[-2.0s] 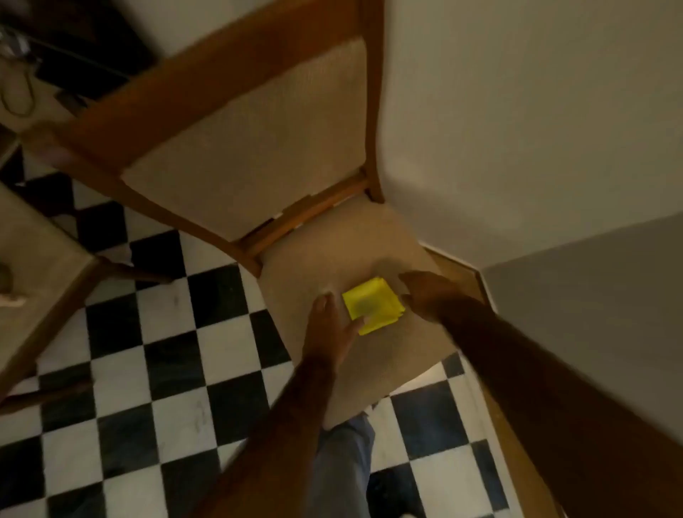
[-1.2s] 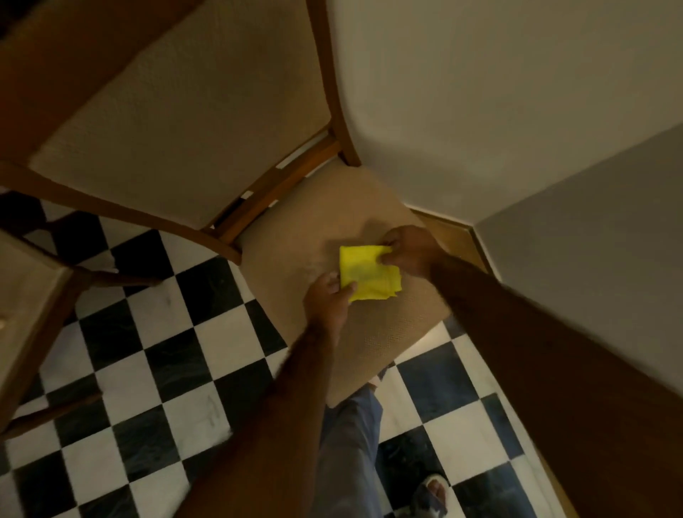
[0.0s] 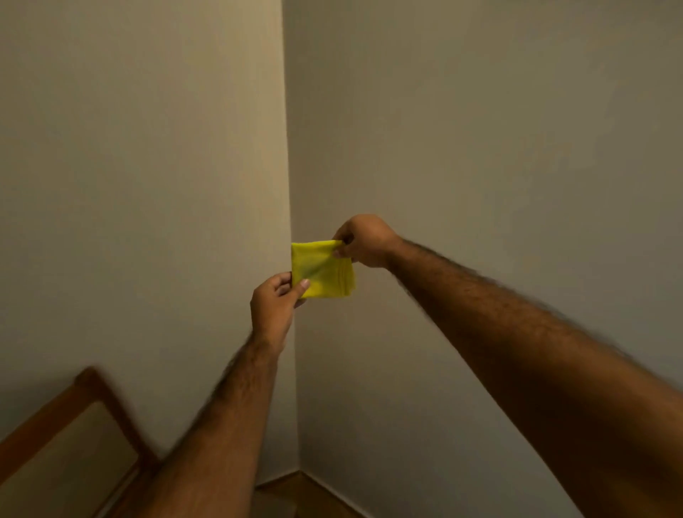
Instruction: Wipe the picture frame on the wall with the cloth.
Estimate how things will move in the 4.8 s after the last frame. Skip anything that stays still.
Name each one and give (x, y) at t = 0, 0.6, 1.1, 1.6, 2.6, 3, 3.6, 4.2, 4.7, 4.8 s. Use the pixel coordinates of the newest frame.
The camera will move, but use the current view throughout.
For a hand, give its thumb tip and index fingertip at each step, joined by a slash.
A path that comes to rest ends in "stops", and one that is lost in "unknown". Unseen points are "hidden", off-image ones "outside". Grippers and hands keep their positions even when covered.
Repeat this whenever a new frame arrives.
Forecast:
folded yellow cloth: (321, 269) (498, 0) outside outside outside outside outside outside outside outside
left hand: (306, 285)/(300, 279) outside/(466, 13) outside outside outside outside outside outside outside outside
right hand: (340, 255)/(337, 247) outside unknown

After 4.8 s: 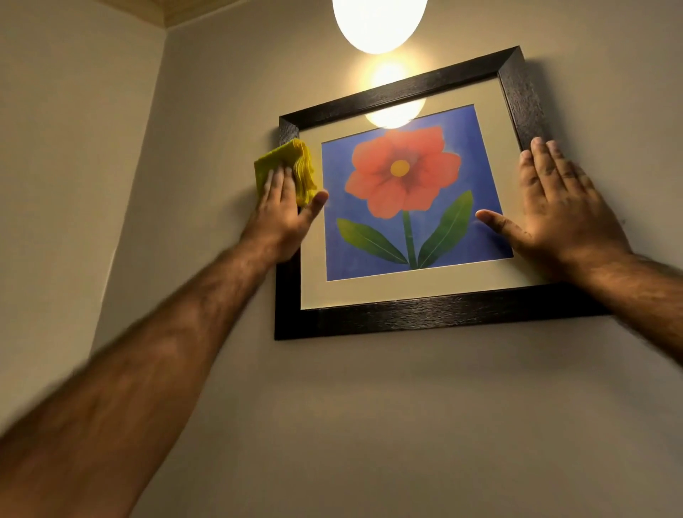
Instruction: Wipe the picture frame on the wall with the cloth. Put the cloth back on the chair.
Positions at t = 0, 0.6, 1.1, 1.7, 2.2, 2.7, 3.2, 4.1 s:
folded yellow cloth: (286, 172) (285, 275) (287, 218) (286, 240) (290, 283) (286, 283) (241, 293) outside
left hand: (320, 194)/(284, 170) (324, 321)/(286, 271) (324, 244)/(284, 209) (327, 290)/(285, 244) (286, 271)/(281, 265) (284, 269)/(261, 263) (229, 274)/(216, 270) outside
right hand: (485, 210)/(536, 148) (486, 210)/(535, 149) (485, 210)/(536, 149) (487, 210)/(538, 148) (484, 211)/(535, 150) (484, 211)/(534, 151) (291, 289)/(312, 286) outside

